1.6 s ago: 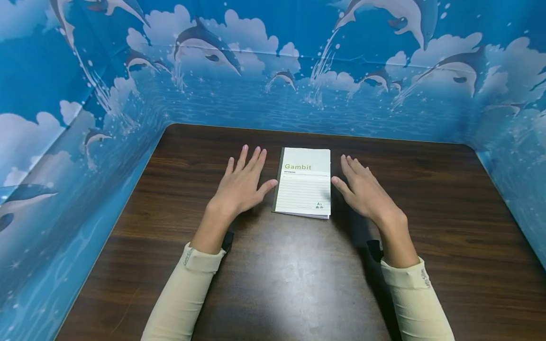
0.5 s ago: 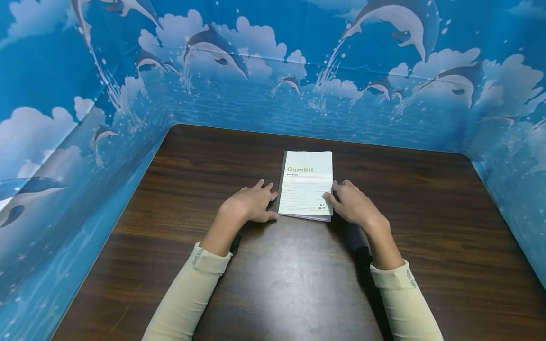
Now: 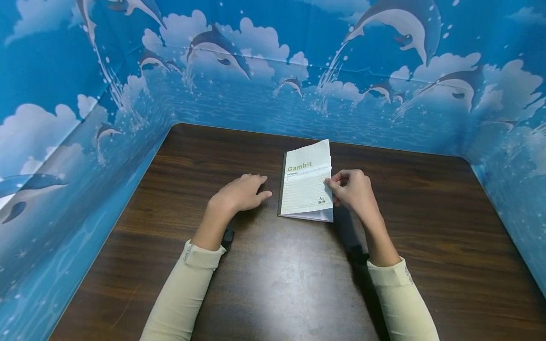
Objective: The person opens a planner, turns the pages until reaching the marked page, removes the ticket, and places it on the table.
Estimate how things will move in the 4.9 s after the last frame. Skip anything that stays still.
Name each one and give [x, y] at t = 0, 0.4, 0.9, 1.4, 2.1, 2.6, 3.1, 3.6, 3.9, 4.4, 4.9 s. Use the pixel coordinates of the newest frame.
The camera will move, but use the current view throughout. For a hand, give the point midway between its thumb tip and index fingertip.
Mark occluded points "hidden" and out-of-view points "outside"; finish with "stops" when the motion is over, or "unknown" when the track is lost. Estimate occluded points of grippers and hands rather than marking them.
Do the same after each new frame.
white lined Gambit notebook: [306, 184] [304, 184] [296, 187] [288, 180] [280, 182] stops
left hand: [262, 185] [239, 174] [229, 175] [219, 179] [223, 180] [224, 190] stops
right hand: [323, 184] [309, 171] [273, 161] [242, 165] [225, 179] [247, 184] [290, 177] [314, 175] [313, 176] [311, 178] [319, 172]

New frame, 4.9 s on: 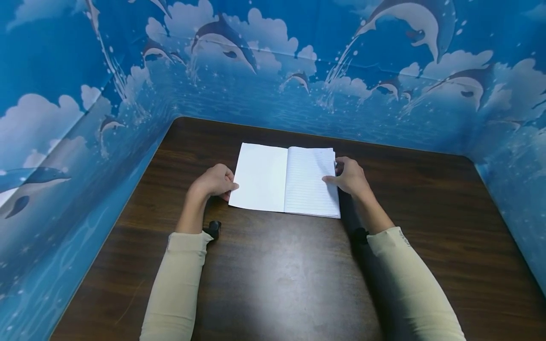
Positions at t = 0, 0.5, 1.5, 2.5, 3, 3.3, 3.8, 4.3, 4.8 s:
right hand: [324, 169] [328, 169] [281, 146] [233, 166] [233, 173] [247, 176] [299, 171] [323, 174] [320, 173]

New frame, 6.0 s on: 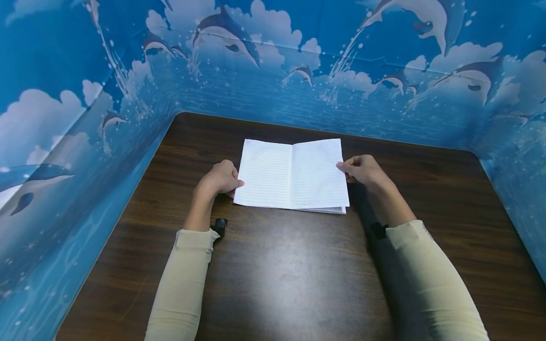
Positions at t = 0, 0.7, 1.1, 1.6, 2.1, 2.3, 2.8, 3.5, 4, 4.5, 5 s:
right hand: [334, 168] [317, 146] [286, 139] [250, 148] [239, 164] [238, 166] [244, 173] [304, 164] [328, 166] stops

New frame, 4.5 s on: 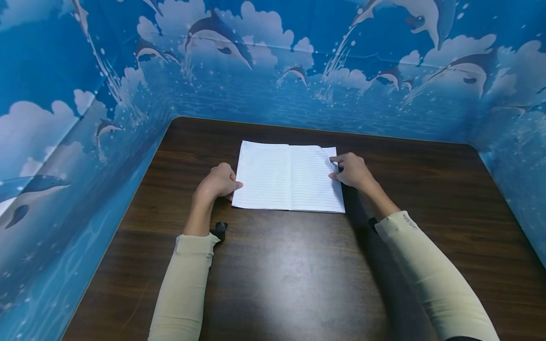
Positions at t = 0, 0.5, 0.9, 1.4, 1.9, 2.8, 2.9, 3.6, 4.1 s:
right hand: [325, 167] [323, 167] [329, 166] [331, 166] [328, 156] [302, 137] [298, 136] [248, 152] [239, 166]

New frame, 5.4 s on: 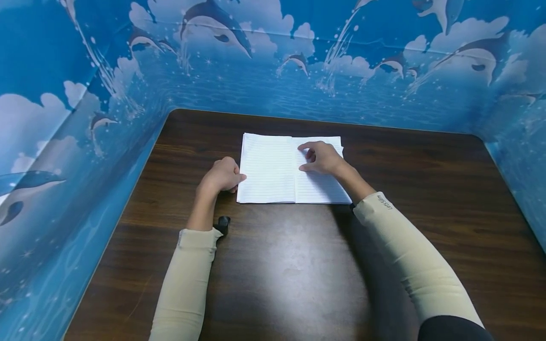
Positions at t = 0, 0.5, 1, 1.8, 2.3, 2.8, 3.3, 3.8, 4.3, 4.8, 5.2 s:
right hand: [293, 159] [321, 156] [327, 159] [327, 158] [335, 154] [335, 150] [328, 139] [310, 132] [286, 129] [261, 135] [247, 144]

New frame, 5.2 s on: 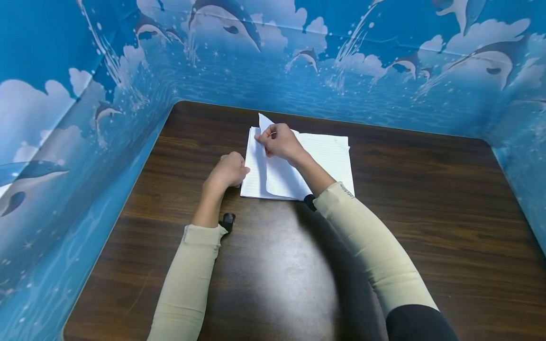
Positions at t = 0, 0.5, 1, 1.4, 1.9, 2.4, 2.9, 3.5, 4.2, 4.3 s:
right hand: [253, 141] [247, 153] [265, 157] [309, 150] [336, 152] [335, 154] [341, 157] [342, 153] [341, 142] [340, 140]

